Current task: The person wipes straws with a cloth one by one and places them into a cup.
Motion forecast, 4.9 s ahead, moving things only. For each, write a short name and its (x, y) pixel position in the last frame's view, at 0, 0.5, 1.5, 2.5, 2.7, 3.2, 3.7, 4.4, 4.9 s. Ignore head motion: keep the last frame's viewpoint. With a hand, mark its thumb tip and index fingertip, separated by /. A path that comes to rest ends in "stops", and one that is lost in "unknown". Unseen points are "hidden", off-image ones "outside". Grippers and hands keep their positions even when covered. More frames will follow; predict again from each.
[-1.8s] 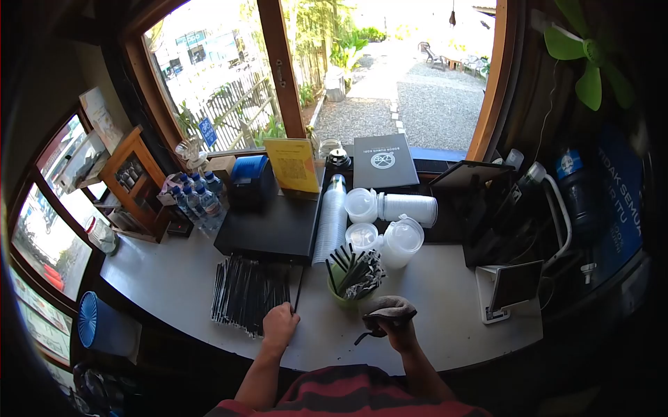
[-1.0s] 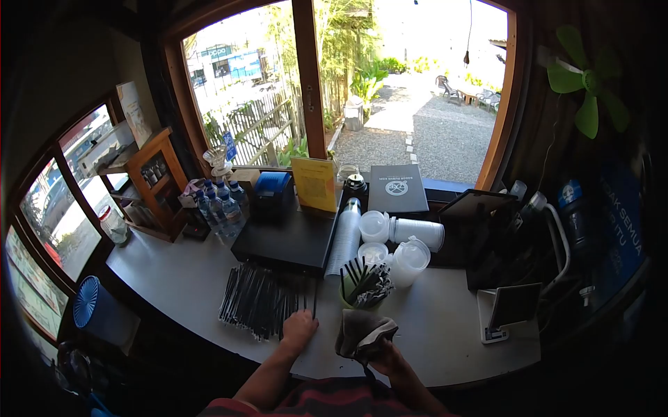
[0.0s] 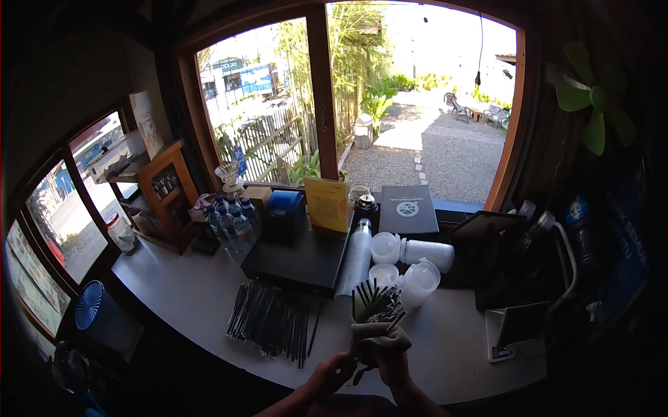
gray cloth: (379, 340) (422, 336) (413, 337) (408, 342) (380, 355) (387, 351) (410, 343) (394, 342) (381, 354)
black straw: (374, 342) (397, 357) (389, 356) (390, 360) (389, 349) (393, 348) (392, 360) (399, 338) (385, 345)
left hand: (355, 369)/(354, 357) (375, 372)/(378, 362) (364, 375)/(366, 368) (363, 373)/(366, 368) (366, 371)/(370, 365) (366, 371)/(368, 367) (368, 368)/(370, 364) (369, 351)/(372, 361) (366, 356)/(370, 354)
right hand: (369, 340)/(360, 333) (409, 340)/(404, 337) (402, 339)/(394, 334) (398, 344)/(392, 338) (372, 355)/(365, 346) (378, 353)/(373, 348) (402, 341)/(396, 341) (383, 344)/(382, 343) (370, 355)/(369, 350)

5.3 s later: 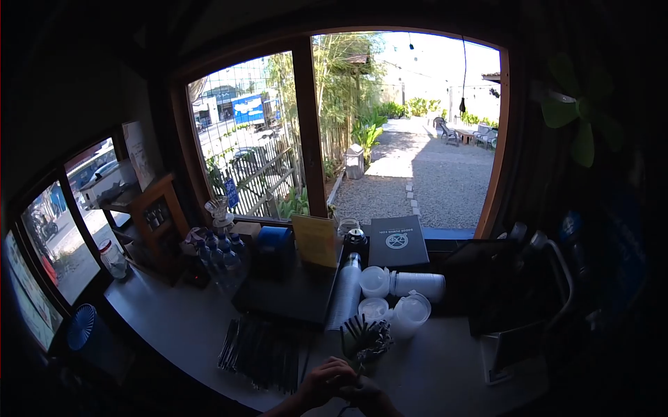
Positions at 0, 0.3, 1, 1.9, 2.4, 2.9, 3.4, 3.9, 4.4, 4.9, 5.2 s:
gray cloth: (360, 391) (372, 395) (362, 391) (371, 387) (366, 389) (368, 396) (372, 397) (367, 389) (379, 376) (398, 377) (387, 382)
black straw: (360, 375) (366, 374) (362, 333) hidden hidden hidden hidden hidden hidden hidden hidden
black straw: hidden hidden hidden hidden hidden hidden hidden (295, 376) (366, 390) (378, 391) (382, 387)
left hand: (352, 381)/(354, 370) (366, 384)/(369, 374) (359, 335)/(357, 321) (304, 372)/(299, 363) (299, 370)/(295, 355) (299, 366)/(299, 352) (299, 358)/(295, 347) (297, 359)/(294, 358) (342, 403)/(344, 398) (353, 403)/(352, 402) (352, 404)/(353, 405)
right hand: (343, 391)/(338, 388) (349, 390)/(348, 387) (348, 390)/(343, 388) (358, 386)/(353, 383) (354, 390)/(348, 387) (357, 397)/(348, 394) (361, 399)/(353, 395) (365, 393)/(358, 387) (367, 380)/(365, 374) (382, 385)/(381, 381) (373, 387)/(374, 378)

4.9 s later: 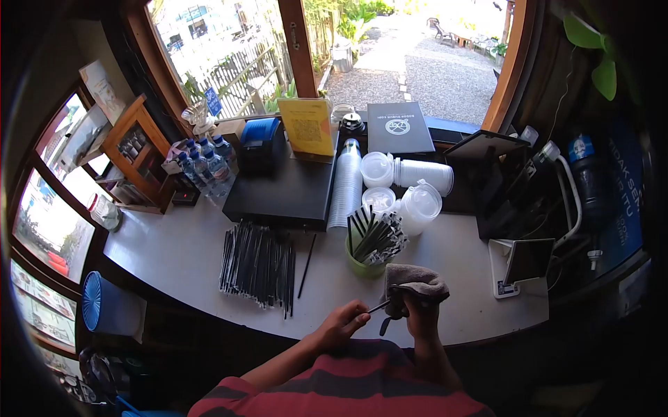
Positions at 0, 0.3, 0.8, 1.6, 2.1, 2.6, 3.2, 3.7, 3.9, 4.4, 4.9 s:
gray cloth: (414, 285) (405, 291) (414, 291) (382, 297) (364, 305) (369, 302) (376, 297) (378, 297) (381, 296) (353, 298) (371, 298)
black straw: (391, 300) (396, 295) (401, 299) (386, 287) (350, 296) (353, 229) (367, 240) hidden hidden hidden hidden
black straw: hidden hidden hidden hidden hidden hidden hidden hidden (304, 270) (341, 283) (372, 290)
black straw: (307, 266) (307, 266) (307, 266) (307, 266) (307, 266) (307, 266) (307, 266) (307, 266) (305, 300) (300, 289) (300, 289)
left hand: (367, 316)/(365, 315) (366, 318)/(366, 318) (370, 319)/(367, 322) (369, 317)/(370, 312) (356, 296)/(355, 292) (347, 236)/(317, 212) (364, 250)/(358, 234) (304, 281)/(296, 268) (301, 281)/(296, 274) (329, 301)/(332, 298) (355, 315)/(361, 309)
right hand: (398, 295)/(396, 288) (390, 298)/(389, 286) (400, 299)/(399, 292) (370, 306)/(369, 293) (349, 314)/(346, 300) (361, 302)/(361, 299) (367, 293)/(361, 291) (365, 297)/(362, 289) (372, 292)/(370, 286) (345, 302)/(334, 298) (357, 303)/(350, 294)

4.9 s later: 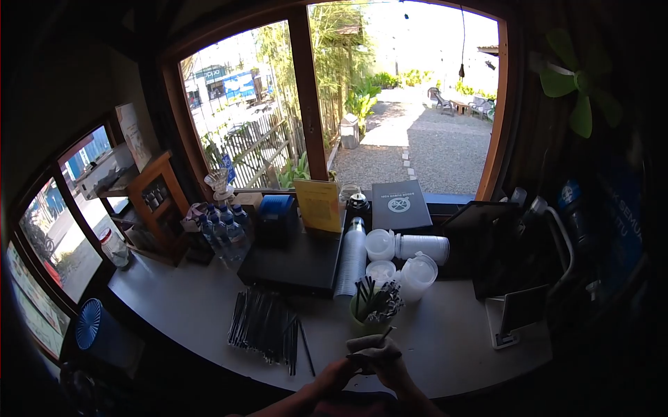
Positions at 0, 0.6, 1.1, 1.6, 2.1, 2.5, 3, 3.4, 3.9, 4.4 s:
gray cloth: (373, 350) (402, 340) (412, 341) (427, 358) (413, 357) (418, 344) (395, 353) (386, 375) outside outside
black straw: (374, 347) (385, 354) (390, 352) (402, 367) (404, 351) (408, 344) (387, 356) (381, 369) outside outside
left hand: (358, 369)/(363, 364) (365, 366)/(367, 363) (368, 364)/(367, 364) (386, 370)/(383, 371) (383, 372)/(384, 370) (383, 365)/(382, 366) (379, 361)/(380, 354) (377, 374)/(381, 361) outside outside
right hand: (360, 354)/(354, 348) (387, 342)/(384, 334) (396, 341)/(391, 331) (415, 359)/(409, 346) (401, 361)/(394, 349) (405, 349)/(402, 336) (387, 356)/(377, 346) (368, 387)/(367, 375) outside outside

